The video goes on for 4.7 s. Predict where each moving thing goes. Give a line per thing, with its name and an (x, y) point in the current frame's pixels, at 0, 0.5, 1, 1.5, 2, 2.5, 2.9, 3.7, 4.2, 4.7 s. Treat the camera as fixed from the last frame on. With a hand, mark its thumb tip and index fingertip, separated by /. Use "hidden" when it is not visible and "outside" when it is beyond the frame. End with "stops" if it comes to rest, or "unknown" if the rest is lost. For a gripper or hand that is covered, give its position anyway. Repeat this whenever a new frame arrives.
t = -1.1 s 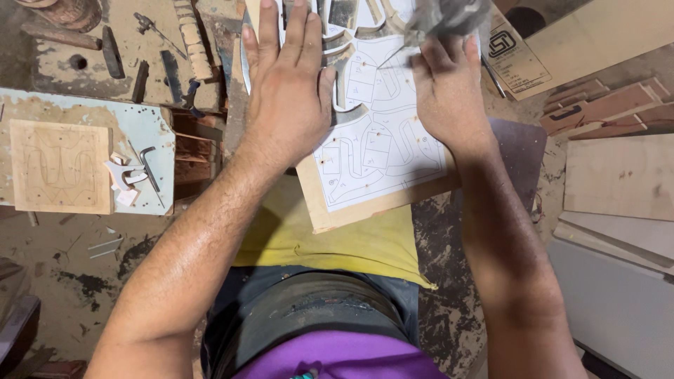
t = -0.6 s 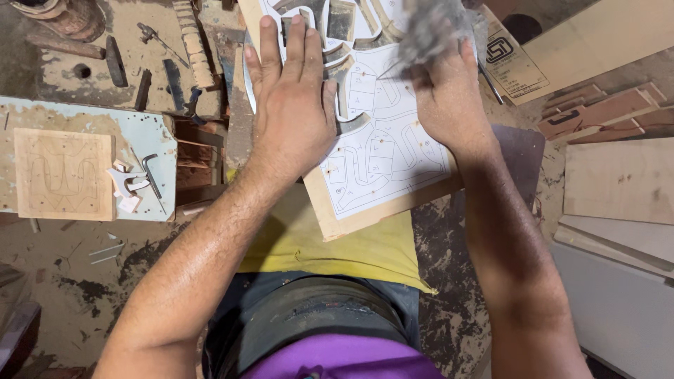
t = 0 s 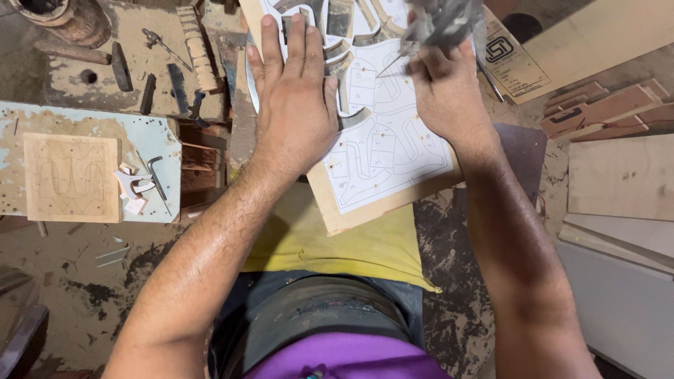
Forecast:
wooden board with white paper cutting template: (360, 81) (355, 80) (355, 77) (353, 76) (353, 75) (351, 71) (351, 71) (349, 67) (353, 68) (350, 84)
left hand: (330, 81)/(308, 31) (330, 77)/(308, 26) (329, 78)/(308, 26) (328, 77)/(306, 26) (327, 73)/(305, 24) (325, 71)/(302, 20) (327, 69)/(305, 16) (324, 66)/(302, 12) (325, 68)/(304, 21) (314, 141)/(294, 91)
right hand: (412, 64)/(413, 27) (412, 62)/(411, 31) (414, 65)/(416, 18) (403, 69)/(404, 44) (404, 70)/(409, 38) (417, 63)/(409, 23) (413, 65)/(409, 31) (417, 61)/(411, 10) (385, 128)/(414, 92) (408, 123)/(414, 84)

